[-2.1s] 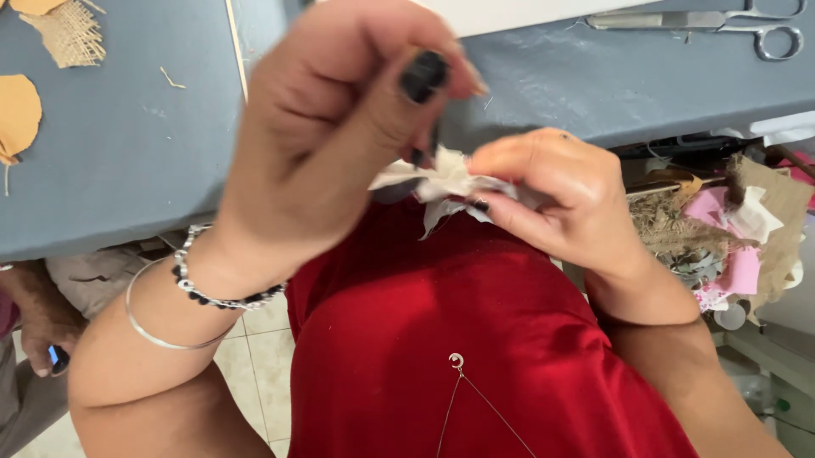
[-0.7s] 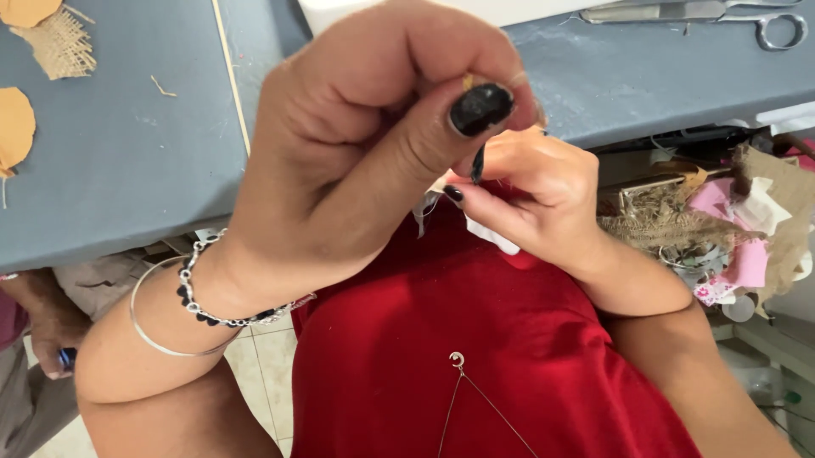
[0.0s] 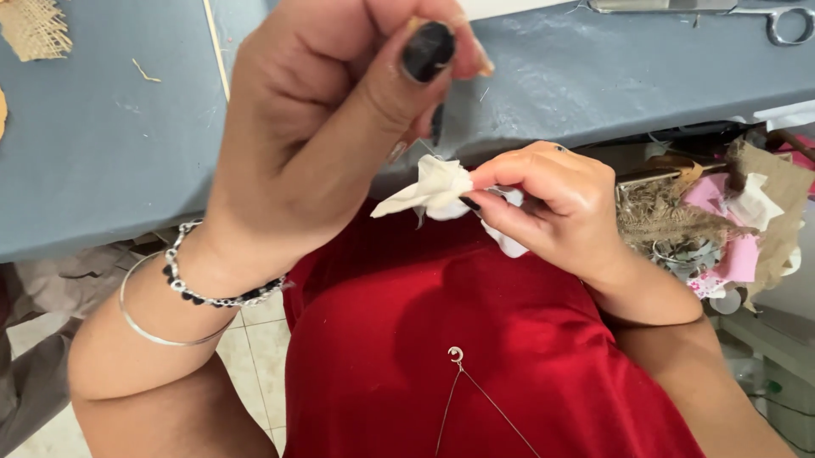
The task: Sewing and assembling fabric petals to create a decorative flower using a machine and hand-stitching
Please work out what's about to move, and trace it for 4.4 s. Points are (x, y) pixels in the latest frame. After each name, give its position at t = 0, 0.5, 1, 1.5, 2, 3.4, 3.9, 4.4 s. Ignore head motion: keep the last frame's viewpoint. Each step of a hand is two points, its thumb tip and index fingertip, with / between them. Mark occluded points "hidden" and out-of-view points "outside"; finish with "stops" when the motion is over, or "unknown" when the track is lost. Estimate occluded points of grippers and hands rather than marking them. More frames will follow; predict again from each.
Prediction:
string of white fabric petals with thread: (441, 188) (453, 192) (479, 218) (426, 191) (361, 175) (428, 105) (457, 120) (446, 60)
left hand: (426, 37)/(473, 74) (318, 48)/(345, 62) (439, 252)/(326, 212) (362, 168)/(375, 175) (290, 195)/(328, 200) (255, 166)/(284, 150) (274, 227)/(314, 213) (505, 184)/(485, 97)
right hand: (471, 192)/(475, 185) (512, 189)/(505, 181) (577, 207)/(575, 159) (554, 284)/(512, 192) (468, 289)/(442, 279) (573, 84)/(580, 33) (549, 40)/(541, 41) (582, 73)/(592, 51)

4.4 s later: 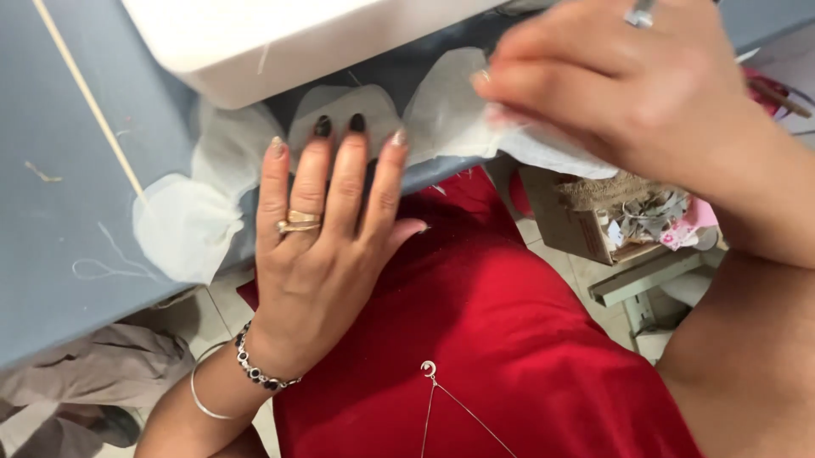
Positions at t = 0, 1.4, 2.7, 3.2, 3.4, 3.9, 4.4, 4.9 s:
string of white fabric petals with thread: (344, 112) (240, 144) (197, 106) (215, 92) (223, 72) (226, 67) (216, 73) (212, 71)
left hand: (437, 218)/(395, 139) (391, 204)/(350, 141) (350, 165)/(384, 135) (449, 200)/(415, 110) (470, 203)/(438, 119) (471, 178)/(454, 132) (445, 146)/(460, 118) (453, 158)/(469, 136)
right hand: (483, 102)/(488, 79) (495, 70)/(510, 47) (423, 274)/(418, 225) (523, 97)/(500, 110) (530, 163)/(551, 103) (506, 223)/(513, 206) (708, 307)/(704, 303) (579, 221)/(583, 210)

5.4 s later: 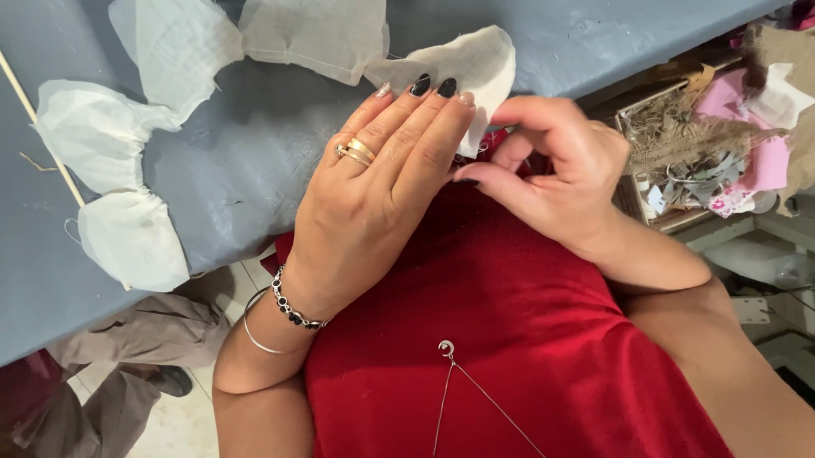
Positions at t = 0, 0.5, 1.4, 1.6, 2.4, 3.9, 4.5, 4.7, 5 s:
string of white fabric petals with thread: (185, 51) (184, 47) (193, 57) (187, 81) (462, 103) (446, 104) (444, 96) stops
left hand: (451, 146)/(462, 105) (449, 132)/(463, 96) (509, 201)/(516, 167) (495, 197)/(511, 179) (472, 188)/(483, 186) (480, 189)/(485, 183) stops
right hand: (454, 169)/(495, 111) (575, 226)/(565, 221) (553, 205)/(537, 199) (548, 166)/(537, 147) (507, 198)/(510, 198) (487, 204)/(486, 200) (493, 203)/(491, 196) (486, 205)/(485, 199) (486, 204)/(483, 197)

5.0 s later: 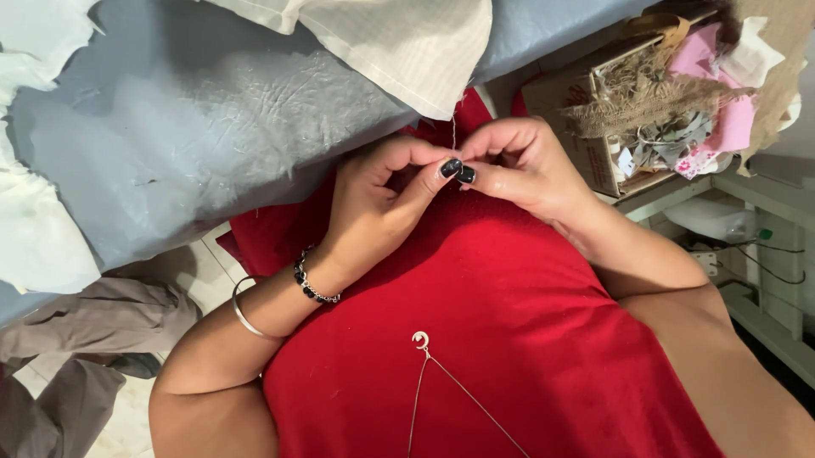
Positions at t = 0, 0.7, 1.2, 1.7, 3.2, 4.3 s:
string of white fabric petals with thread: (405, 48) (397, 41) (133, 10) outside (94, 6) (142, 45)
left hand: (446, 164)/(450, 155) (446, 188)/(453, 184) (432, 239)/(424, 219) (509, 147)/(479, 41) (464, 159)/(489, 49) (491, 170)/(444, 23)
right hand: (457, 175)/(454, 168) (512, 130)/(511, 119) (630, 40)/(631, 36) (670, 51)/(668, 46) (548, 114)/(569, 153) (555, 79)/(554, 71)

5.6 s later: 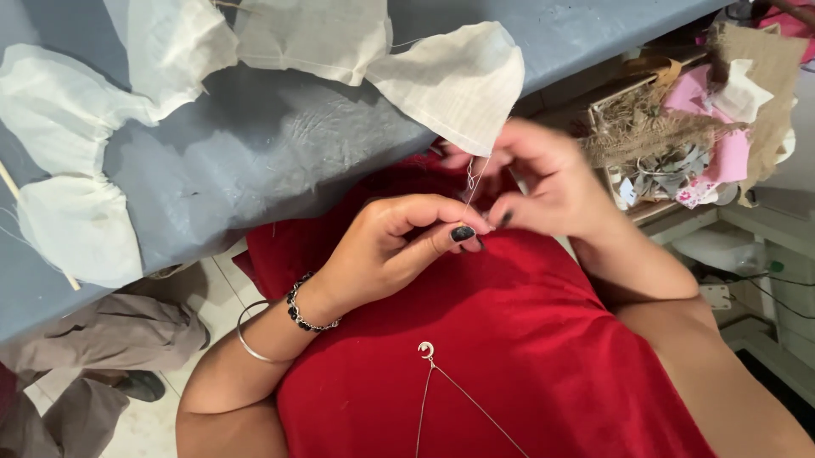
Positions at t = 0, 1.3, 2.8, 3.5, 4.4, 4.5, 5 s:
string of white fabric petals with thread: (185, 51) (185, 43) (197, 62) (185, 30) (178, 44) (177, 49) (183, 41)
left hand: (464, 233)/(487, 229) (472, 218)/(483, 215) (485, 115)/(517, 82) (499, 90)/(506, 83) (489, 90)/(499, 89) (491, 90)/(494, 93) (489, 112)/(497, 90)
right hand: (490, 223)/(462, 144) (486, 256)/(485, 232) (541, 157)/(538, 161) (613, 160)/(607, 153) (614, 117)/(612, 115) (619, 108)/(618, 104) (482, 142)/(512, 116)

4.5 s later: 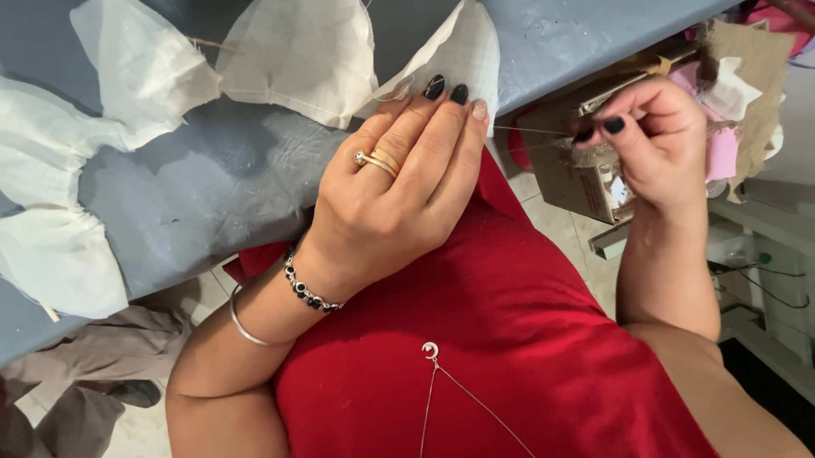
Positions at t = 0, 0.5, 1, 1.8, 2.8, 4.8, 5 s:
string of white fabric petals with thread: (150, 74) (153, 71) (154, 72) (151, 69) (164, 56) (198, 165) (195, 171)
left hand: (474, 114)/(477, 118) (472, 139)/(480, 115) (471, 120)/(484, 117) (485, 118)/(476, 119) (506, 120)/(508, 138) (405, 110)/(433, 129) (407, 116)/(430, 132)
right hand: (607, 119)/(606, 114) (469, 159)/(498, 133) (615, 134)/(619, 132) (661, 147)/(675, 133) (709, 167)/(697, 148) (581, 147)/(592, 126) (486, 135)/(517, 111)

